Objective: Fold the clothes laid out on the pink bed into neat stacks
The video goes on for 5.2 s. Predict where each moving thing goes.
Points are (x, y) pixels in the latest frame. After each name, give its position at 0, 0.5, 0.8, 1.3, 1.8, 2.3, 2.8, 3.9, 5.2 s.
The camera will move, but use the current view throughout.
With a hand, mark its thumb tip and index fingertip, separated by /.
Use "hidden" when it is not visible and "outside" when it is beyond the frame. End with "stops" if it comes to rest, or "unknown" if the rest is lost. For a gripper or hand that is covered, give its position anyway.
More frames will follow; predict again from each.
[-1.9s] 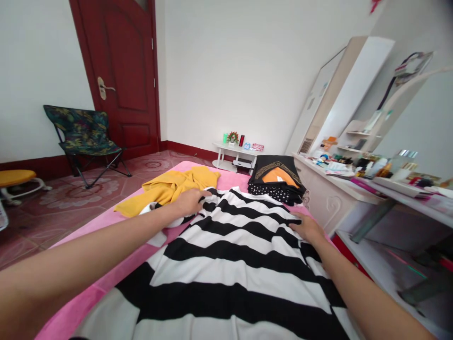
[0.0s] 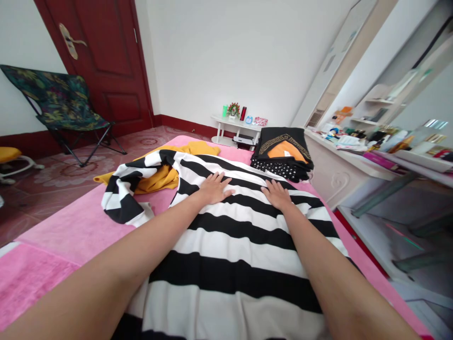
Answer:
black and white striped sweater: (237, 241) (239, 244) (237, 266) (240, 268) (244, 275) (239, 231) (238, 220) (236, 222) (220, 239)
left hand: (235, 191)/(231, 179) (192, 241)/(203, 215) (142, 269)/(167, 253) unknown
right hand: (263, 187)/(267, 181) (288, 247)/(282, 223) (362, 326)/(328, 296) outside outside/(358, 333) (278, 188)/(276, 188) unknown

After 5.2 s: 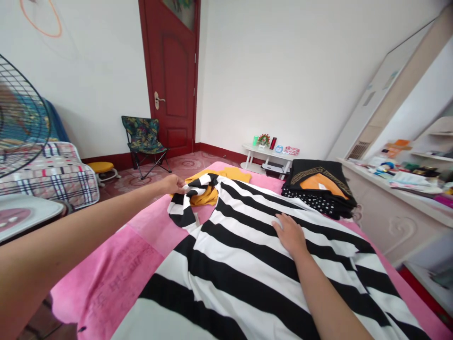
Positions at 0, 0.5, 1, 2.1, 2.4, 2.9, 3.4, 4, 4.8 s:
black and white striped sweater: (251, 260) (262, 267) (264, 274) (294, 285) (297, 280) (286, 261) (280, 251) stops
left hand: (188, 190)/(185, 186) (237, 140)/(243, 139) (207, 228)/(203, 220) (287, 302)/(269, 283) (313, 315)/(297, 321) (271, 223)/(265, 210) (270, 222)/(265, 209) stops
right hand: (275, 221)/(276, 215) (312, 217)/(307, 213) (331, 209)/(330, 200) (306, 207)/(303, 198) (313, 222)/(311, 211) (291, 193)/(286, 191) (260, 195)/(262, 197) (271, 189)/(272, 192) (260, 188)/(260, 188)

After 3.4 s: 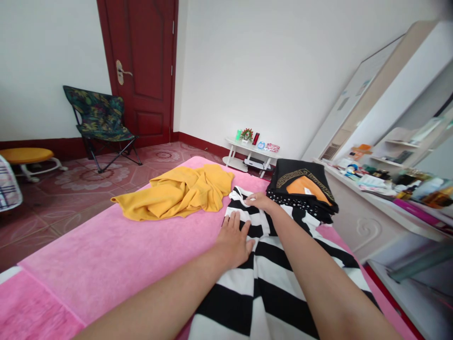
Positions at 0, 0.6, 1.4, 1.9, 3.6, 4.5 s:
black and white striped sweater: (265, 274) (266, 268) (266, 270) (278, 287) outside (298, 316)
left hand: (255, 240)/(249, 220) (256, 239)/(248, 219) (258, 238)/(247, 218) (259, 240)/(248, 219) (242, 214)/(242, 208) unknown
right hand: (244, 201)/(245, 203) (256, 194)/(257, 197) (243, 192)/(243, 191) (296, 219)/(295, 209) outside (239, 283)/(235, 289)

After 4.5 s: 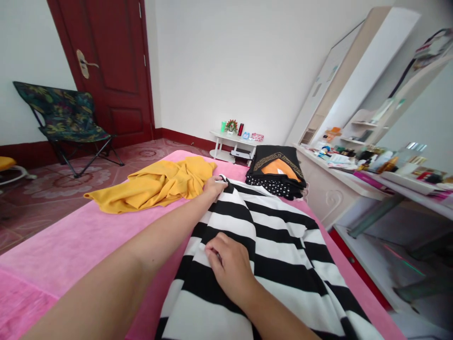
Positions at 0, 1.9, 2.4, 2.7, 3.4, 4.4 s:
black and white striped sweater: (258, 264) (257, 297) (253, 310) (257, 306) (244, 304) (234, 254)
right hand: (212, 249)/(208, 255) (412, 253)/(436, 262) (337, 319)/(321, 292) outside outside/(302, 316) (249, 234)/(242, 240)

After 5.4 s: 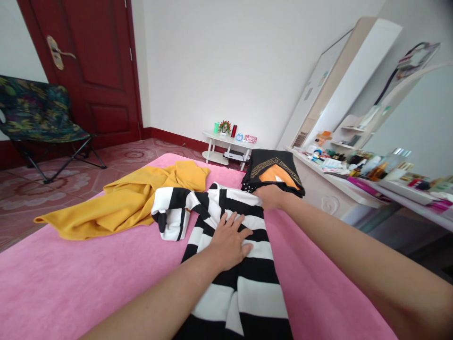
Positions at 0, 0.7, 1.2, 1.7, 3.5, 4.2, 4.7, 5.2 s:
black and white striped sweater: (235, 260) (234, 265) (231, 317) (226, 336) (218, 319) (223, 303) (221, 291) (236, 331)
left hand: (253, 245)/(253, 233) (253, 243)/(246, 219) (251, 244)/(243, 219) (238, 306)/(240, 263) (144, 270)/(144, 266) (98, 283)/(106, 270) unknown
right hand: (265, 205)/(257, 201) (251, 200)/(252, 200) (242, 213)/(245, 204) (247, 246)/(251, 238) (231, 238)/(234, 226) (241, 212)/(245, 196) (231, 198)/(234, 193) (257, 205)/(254, 205)

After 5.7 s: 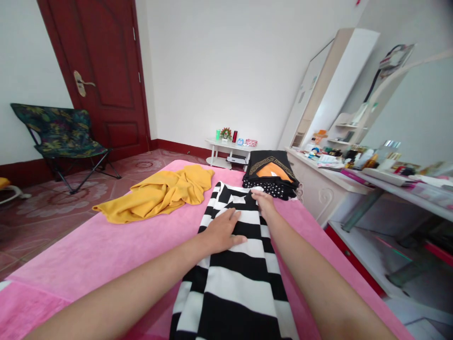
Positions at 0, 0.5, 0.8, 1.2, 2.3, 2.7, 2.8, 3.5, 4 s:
black and white striped sweater: (237, 260) (238, 251) (237, 248) (237, 261) (236, 303) (239, 295) (239, 297) (244, 229) (243, 229)
left hand: (248, 237)/(242, 212) (243, 232)/(239, 211) (239, 241)/(254, 241) (243, 239)/(245, 219) outside outside outside (226, 196)/(222, 190) (228, 199)/(221, 189)
right hand: (252, 193)/(252, 188) (254, 194)/(251, 190) (256, 190)/(253, 189) (246, 196)/(247, 187) outside outside outside (265, 200)/(265, 203) (270, 202)/(271, 202)

